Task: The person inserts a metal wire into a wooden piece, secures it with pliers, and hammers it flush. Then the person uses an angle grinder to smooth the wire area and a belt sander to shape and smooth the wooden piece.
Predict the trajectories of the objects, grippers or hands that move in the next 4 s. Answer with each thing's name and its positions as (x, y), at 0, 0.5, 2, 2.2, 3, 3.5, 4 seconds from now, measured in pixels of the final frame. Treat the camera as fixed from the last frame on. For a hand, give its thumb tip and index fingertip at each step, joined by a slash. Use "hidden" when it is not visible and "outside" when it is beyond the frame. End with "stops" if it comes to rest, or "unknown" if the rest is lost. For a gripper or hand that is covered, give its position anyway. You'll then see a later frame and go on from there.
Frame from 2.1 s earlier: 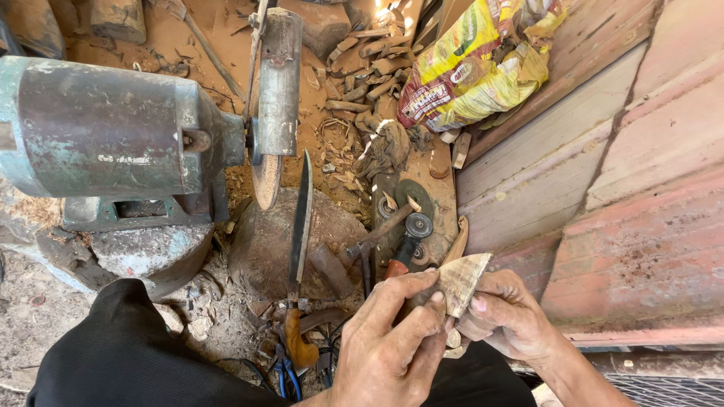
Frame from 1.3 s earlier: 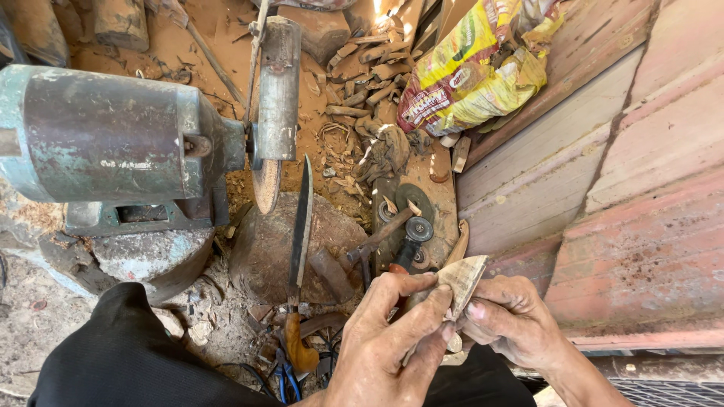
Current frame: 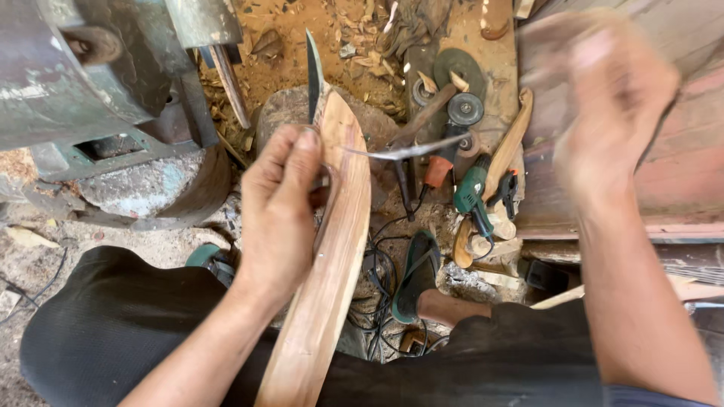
long carved wooden sheath: (328, 277) (322, 259) (298, 258) (296, 260) (305, 294) (318, 289) (325, 290)
thin metal wire: (407, 151) (393, 135) (377, 126) (378, 133) (425, 178) (437, 179) (440, 183)
blue-handled cutting pliers: (245, 323) (245, 323) (316, 327) hidden (331, 297) (356, 291) (370, 272)
left hand: (314, 139)/(332, 162) (303, 139)/(290, 135) (283, 131)/(297, 118) (292, 129)/(305, 134) (309, 142)/(325, 153) (320, 147)/(339, 159) (329, 151)/(336, 158)
right hand: (569, 43)/(541, 55) (382, 282)/(383, 280) (368, 323)/(370, 313) (407, 265)/(411, 235) (438, 253)/(376, 245) (440, 230)/(391, 240) (439, 221)/(385, 231)

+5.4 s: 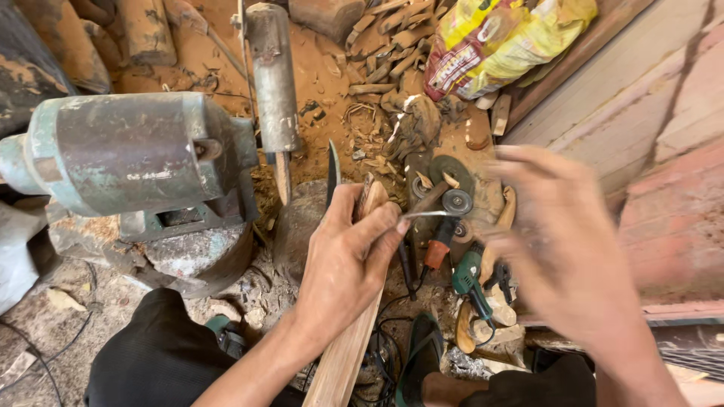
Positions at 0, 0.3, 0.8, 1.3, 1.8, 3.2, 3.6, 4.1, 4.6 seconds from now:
long carved wooden sheath: (348, 345) (365, 340) (368, 329) (369, 339) (372, 355) (368, 359) (368, 362) (372, 366) (370, 369)
thin metal wire: (428, 214) (428, 227) (449, 222) (424, 223) (431, 237) (497, 187) (512, 169) (507, 178) (433, 244)
left hand: (402, 232)/(398, 217) (408, 244)/(405, 199) (411, 239)/(404, 210) (414, 244)/(406, 219) (422, 259)/(420, 232) (406, 269)/(412, 235) (407, 269)/(412, 237) (410, 278)/(418, 242) (404, 278)/(410, 245)
right hand: (502, 233)/(512, 187) (440, 229)/(444, 223) (437, 228)/(441, 215) (441, 250)/(442, 232) (441, 249)/(442, 249) (450, 268)/(451, 247) (458, 255)/(452, 233) (454, 276)/(457, 254) (442, 270)/(449, 269)

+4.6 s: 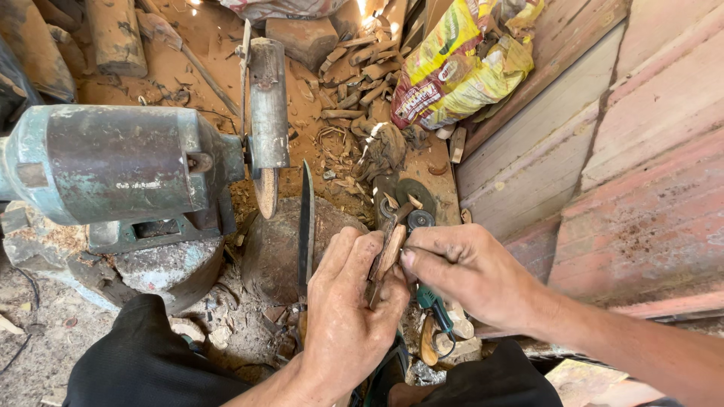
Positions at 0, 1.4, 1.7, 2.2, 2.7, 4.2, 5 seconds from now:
long carved wooden sheath: (355, 362) (436, 274) (431, 268) (437, 273) (443, 283) (340, 321) (344, 332)
thin metal wire: (407, 251) (470, 234) (437, 315) (479, 229) (460, 220) (395, 227) (405, 239)
blue-handled cutting pliers: hidden hidden hidden hidden (298, 373) hidden (416, 279)
left hand: (384, 280)/(389, 250) (415, 299)/(435, 254) (412, 298)/(431, 255) (423, 302)/(439, 267) (462, 314)/(449, 255) (343, 237)/(359, 224) (361, 250)/(369, 236)
right hand: (415, 273)/(422, 272) (461, 275)/(463, 266) (460, 265)/(463, 294) (460, 273)/(466, 275) (477, 272)/(465, 260) (351, 406)/(350, 385) (397, 308)/(397, 285)

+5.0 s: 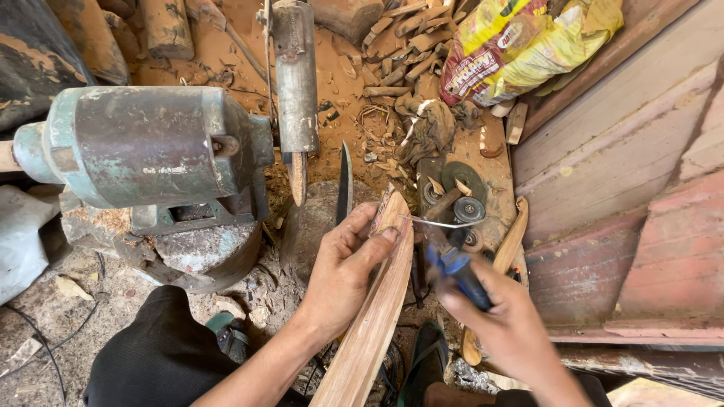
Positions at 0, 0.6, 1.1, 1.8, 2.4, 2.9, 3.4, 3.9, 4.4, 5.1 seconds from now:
long carved wooden sheath: (371, 322) (376, 329) (381, 329) (363, 334) (355, 293) (253, 306) (264, 313) (261, 322) stops
thin metal wire: (443, 224) (448, 235) (452, 240) (480, 253) hidden hidden hidden hidden hidden hidden
blue-handled cutting pliers: (455, 269) (443, 283) (442, 282) (473, 293) (395, 384) stops
small dark-handled hammer: (416, 271) (416, 271) (416, 271) (416, 271) (416, 271) (426, 227) (422, 210) (393, 226) (386, 223) (387, 223)
left hand: (393, 235)/(403, 219) (399, 242)/(413, 226) (404, 243)/(416, 229) (392, 239)/(398, 227) (475, 208)/(467, 170) (368, 269)/(367, 256) (361, 270)/(370, 264) (351, 274)/(367, 251) (357, 270)/(368, 252) (359, 271)/(368, 251)
right hand: (432, 300)/(434, 274) (482, 285)/(435, 297) (477, 280)/(438, 299) (489, 292)/(458, 306) (400, 345)/(407, 343) (408, 265)/(419, 253) (408, 257)/(419, 259) (389, 266)/(397, 262) stops

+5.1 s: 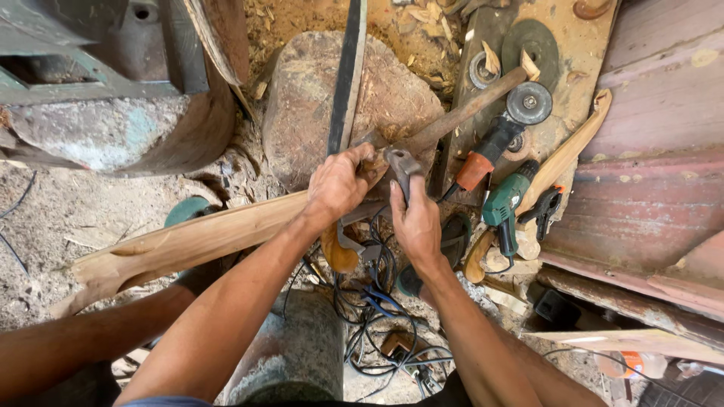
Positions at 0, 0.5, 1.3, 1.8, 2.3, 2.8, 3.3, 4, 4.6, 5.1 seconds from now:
small dark-handled hammer: (404, 170) (395, 166) (406, 181) (394, 164) (372, 166) (361, 171) (357, 185) (356, 192) stops
left hand: (356, 179)/(374, 153) (360, 174)/(370, 156) (358, 179)/(368, 139) (362, 175)/(373, 160) (370, 171)/(371, 157) (375, 169)/(370, 167) (372, 169)/(371, 160) (366, 171)/(373, 162) (371, 172)/(375, 161) (384, 169)/(382, 166)

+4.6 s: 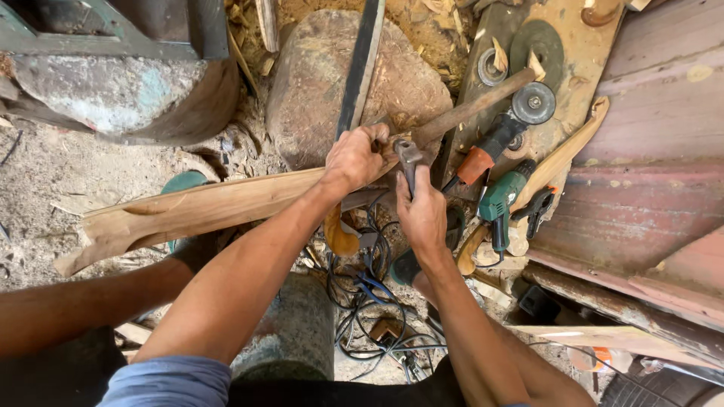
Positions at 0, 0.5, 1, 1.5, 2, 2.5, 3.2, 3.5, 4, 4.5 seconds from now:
long carved wooden sheath: (224, 205) (227, 211) (241, 202) (264, 186) (247, 192) (218, 193) (219, 191) (217, 197) (213, 191) (212, 198)
small dark-handled hammer: (408, 161) (407, 164) (419, 157) (433, 162) (423, 166) (425, 151) (413, 151) (414, 152) (414, 148) (411, 153)
left hand: (378, 163)/(383, 153) (392, 161)/(390, 158) (370, 172)/(382, 153) (371, 143)/(369, 146) (386, 159)/(353, 138) (383, 153)/(346, 143) (389, 150)/(346, 146) (388, 152)/(351, 138) (384, 153)/(350, 144) (385, 148)/(346, 146)
right hand: (402, 179)/(415, 176) (399, 178)/(412, 180) (410, 170)/(422, 171) (423, 173)/(421, 178) (412, 174)/(417, 179) (416, 162)/(418, 167) (406, 166)/(413, 167) (406, 165)/(414, 161) (406, 161)/(415, 161) (402, 168)/(410, 169)

